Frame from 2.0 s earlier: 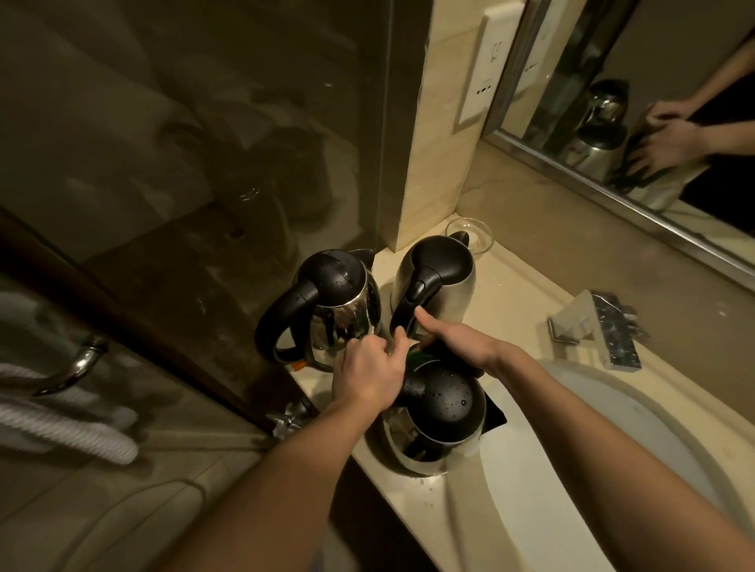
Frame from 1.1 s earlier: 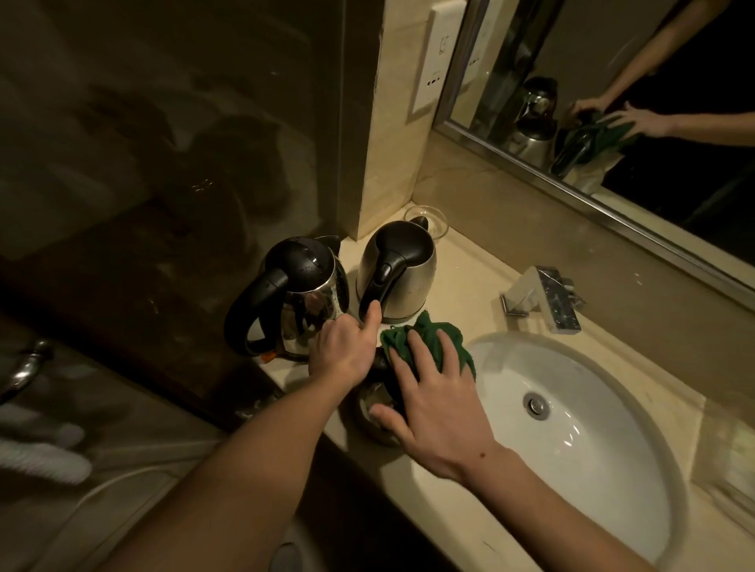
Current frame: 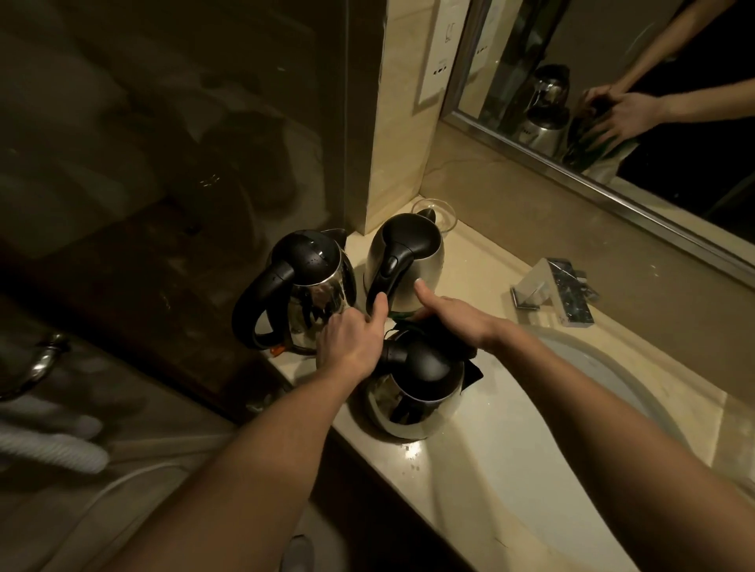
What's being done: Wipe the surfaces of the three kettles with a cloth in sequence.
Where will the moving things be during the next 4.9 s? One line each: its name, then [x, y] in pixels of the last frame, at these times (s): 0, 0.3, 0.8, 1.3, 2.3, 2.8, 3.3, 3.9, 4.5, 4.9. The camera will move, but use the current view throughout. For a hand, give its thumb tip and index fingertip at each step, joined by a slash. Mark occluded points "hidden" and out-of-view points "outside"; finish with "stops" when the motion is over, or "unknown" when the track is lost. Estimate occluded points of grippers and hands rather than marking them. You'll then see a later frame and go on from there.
shiny steel kettle with black lid: [416, 380] [416, 380] [414, 378] [434, 355] [502, 268] [492, 260] stops
brushed steel kettle with black lid: [406, 258] [406, 258] [406, 258] [406, 258] [406, 258] [406, 258] [406, 258] [408, 263] [411, 309] [415, 344]
green cloth: [439, 333] [472, 374] [442, 421] [433, 396] [504, 297] [500, 285] [514, 289] [493, 330] [451, 362] [430, 377]
left hand: [380, 291]/[373, 336] [379, 291]/[372, 338] [378, 294]/[373, 341] [400, 309]/[392, 342] [493, 220]/[490, 258] [476, 227]/[474, 258] [471, 230]/[438, 229] [394, 239]/[380, 260] [398, 276]/[372, 296] [401, 314]/[378, 326]
right hand: [416, 280]/[402, 319] [479, 309]/[436, 344] [490, 389]/[443, 383] [480, 371]/[437, 369] [543, 265]/[515, 278] [541, 251]/[508, 273] [496, 273]/[513, 285] [478, 311]/[499, 321] [497, 330]/[472, 347] [483, 346]/[450, 359]

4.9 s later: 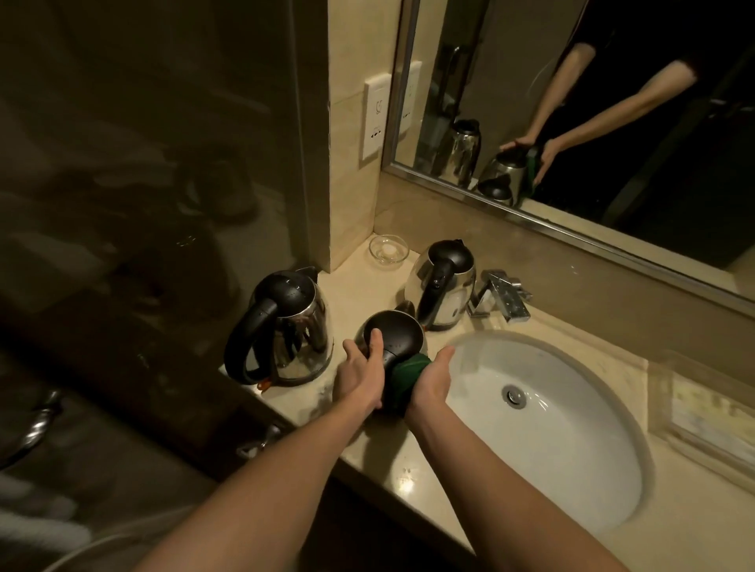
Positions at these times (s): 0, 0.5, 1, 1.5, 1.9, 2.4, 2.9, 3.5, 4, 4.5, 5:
green cloth: [406, 381] [406, 374] [402, 401] [389, 388] [382, 406] [380, 397] [378, 401] [373, 404] [375, 397] [396, 385] [403, 404]
left hand: [373, 329]/[355, 345] [345, 335]/[338, 357] [354, 330]/[344, 351] [347, 328]/[350, 351] [354, 331]/[346, 350] [352, 327]/[346, 348] [355, 324]/[348, 348] [358, 317]/[350, 345] stops
right hand: [445, 345]/[420, 364] [445, 346]/[424, 358] [437, 366]/[414, 385] [426, 363]/[400, 375] [422, 374]/[399, 384] [422, 371]/[400, 381] [418, 372]/[395, 380] [412, 375]/[391, 382] [414, 365]/[392, 374] [434, 351]/[402, 362] [431, 357]/[406, 364]

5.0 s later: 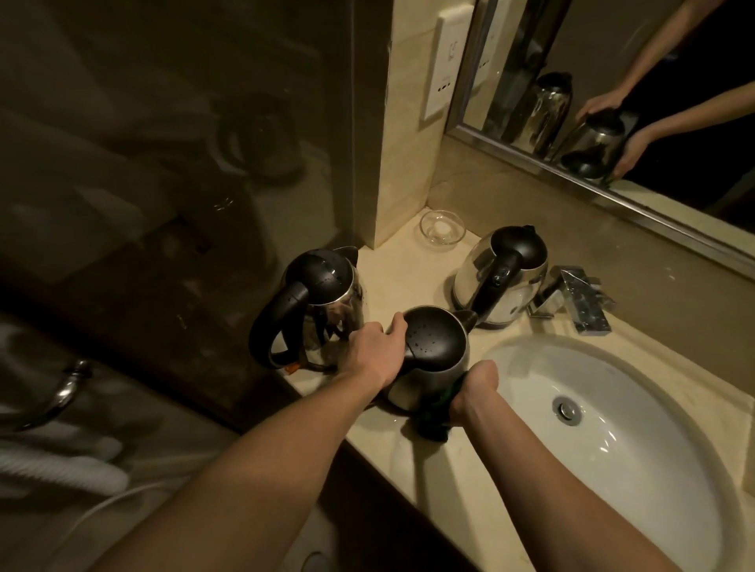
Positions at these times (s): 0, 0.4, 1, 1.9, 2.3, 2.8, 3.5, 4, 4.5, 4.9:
brushed steel kettle with black lid: [423, 359] [427, 358] [427, 358] [429, 369] [431, 372] [435, 383] [434, 388] stops
green cloth: [440, 413] [465, 380] [463, 384] [481, 380] [479, 382] [495, 391] [487, 387] [483, 383] [476, 357] [478, 362]
left hand: [397, 310]/[387, 336] [400, 308]/[392, 345] [379, 323]/[375, 341] [388, 319]/[379, 339] [391, 320]/[381, 342] [407, 324]/[395, 345] [412, 327]/[396, 352] [397, 310]/[391, 332] [399, 305]/[376, 302] [403, 303]/[378, 305]
right hand: [480, 365]/[448, 367] [490, 329]/[465, 336] [485, 334]/[457, 345] [489, 308]/[457, 338] [482, 313]/[449, 349] [483, 315]/[452, 364] [472, 315]/[445, 359] [458, 317]/[436, 361] [439, 296]/[430, 344] [431, 304]/[426, 355]

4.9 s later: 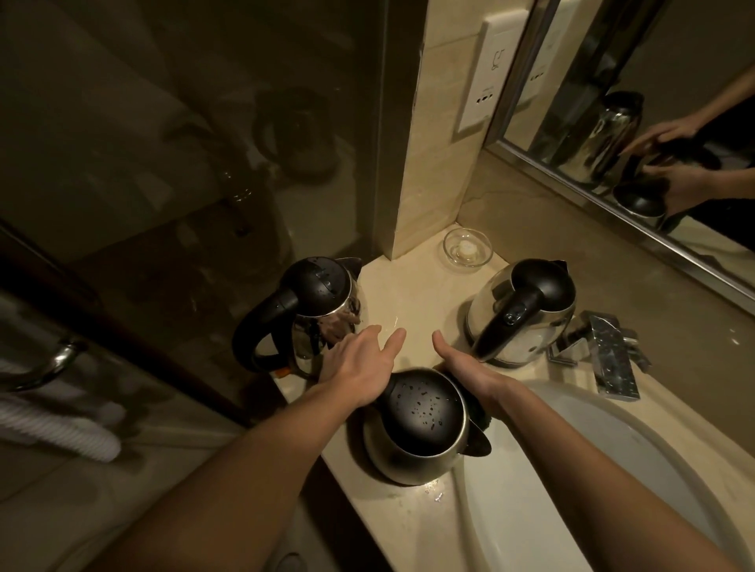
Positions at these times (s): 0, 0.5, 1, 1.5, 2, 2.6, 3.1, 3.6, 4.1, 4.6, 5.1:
brushed steel kettle with black lid: [416, 426] [418, 426] [417, 426] [415, 426] [411, 427] [395, 435] [394, 430] [419, 421] [418, 422] [422, 411] [421, 376]
green cloth: [474, 405] [464, 393] [452, 380] [459, 388] [449, 371] [443, 414] [443, 411] [481, 416] [487, 456] [425, 470] [427, 427]
left hand: [400, 327]/[378, 323] [396, 325]/[378, 325] [393, 324]/[378, 326] [392, 324]/[376, 326] [399, 322]/[380, 327] [400, 321]/[384, 334] [400, 321]/[383, 335] [399, 321]/[381, 336] [400, 322]/[381, 336] [386, 320]/[364, 333] [388, 316]/[371, 337]
right hand: [432, 332]/[421, 385] [416, 323]/[413, 375] [405, 317]/[400, 368] [425, 326]/[404, 370] [426, 386]/[432, 352] [358, 498]/[401, 425] [362, 490]/[401, 410] [487, 340]/[447, 378] [547, 426]/[473, 423] [494, 453]/[436, 430] [483, 381]/[428, 376]

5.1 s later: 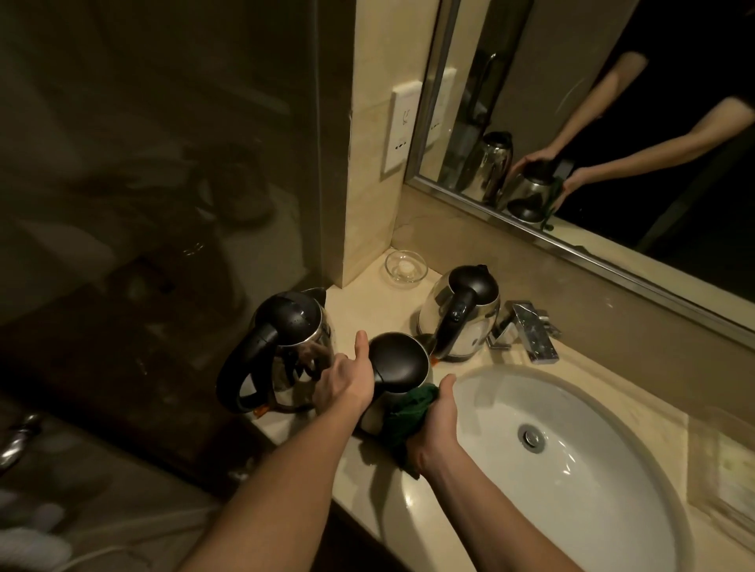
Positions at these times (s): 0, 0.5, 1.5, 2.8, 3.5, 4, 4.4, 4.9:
brushed steel kettle with black lid: [393, 381] [394, 328] [387, 305] stops
polished steel kettle with large black handle: [287, 348] [287, 348] [287, 348] [296, 355] [325, 387] [348, 395] [352, 391] [351, 390]
green cloth: [408, 422] [399, 363] [389, 397] [391, 404] [352, 420] [357, 431] [344, 455] [354, 441]
left hand: [358, 332]/[342, 357] [356, 296]/[348, 332] [413, 297]/[375, 287] [249, 316]/[250, 341] [286, 364]/[280, 384] [310, 359]/[303, 381] stops
right hand: [446, 370]/[400, 379] [425, 319]/[408, 344] [391, 355]/[400, 379] [382, 379]/[392, 404] [397, 377]/[374, 400] [409, 388]/[387, 404] [400, 417]/[366, 419] [399, 388]/[369, 388]

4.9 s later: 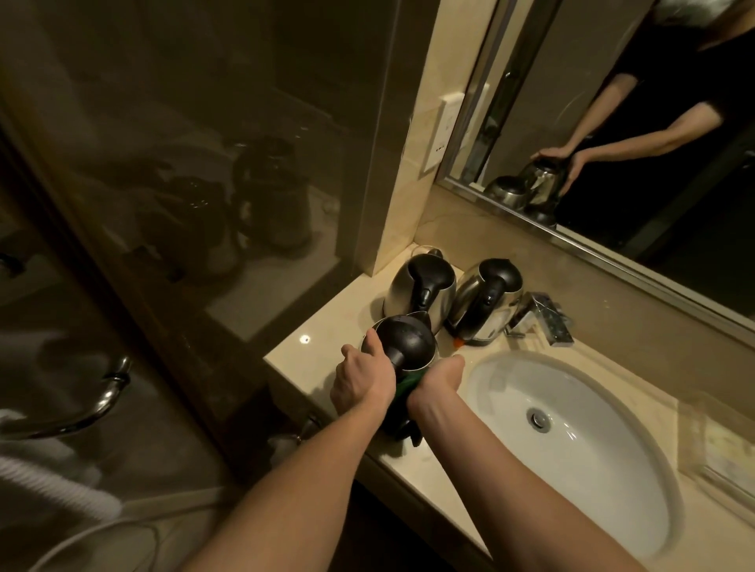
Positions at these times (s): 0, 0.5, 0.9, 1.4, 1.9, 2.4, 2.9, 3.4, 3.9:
polished steel kettle with large black handle: [400, 360] [401, 362] [424, 372] [447, 376] stops
green cloth: [405, 403] [398, 421] [428, 415] [453, 420] [449, 416] [460, 411] [460, 417] [473, 407] [469, 418]
left hand: [369, 330]/[354, 351] [372, 330]/[356, 348] [402, 337]/[384, 356] [432, 325]/[419, 355] [433, 321]/[420, 355] stops
right hand: [447, 357]/[415, 359] [442, 378]/[414, 383] [474, 379]/[441, 383] [503, 380]/[468, 387] [503, 379]/[468, 389] [501, 365]/[469, 376] [508, 376]/[470, 384] [508, 361]/[484, 378] [510, 365]/[474, 387]

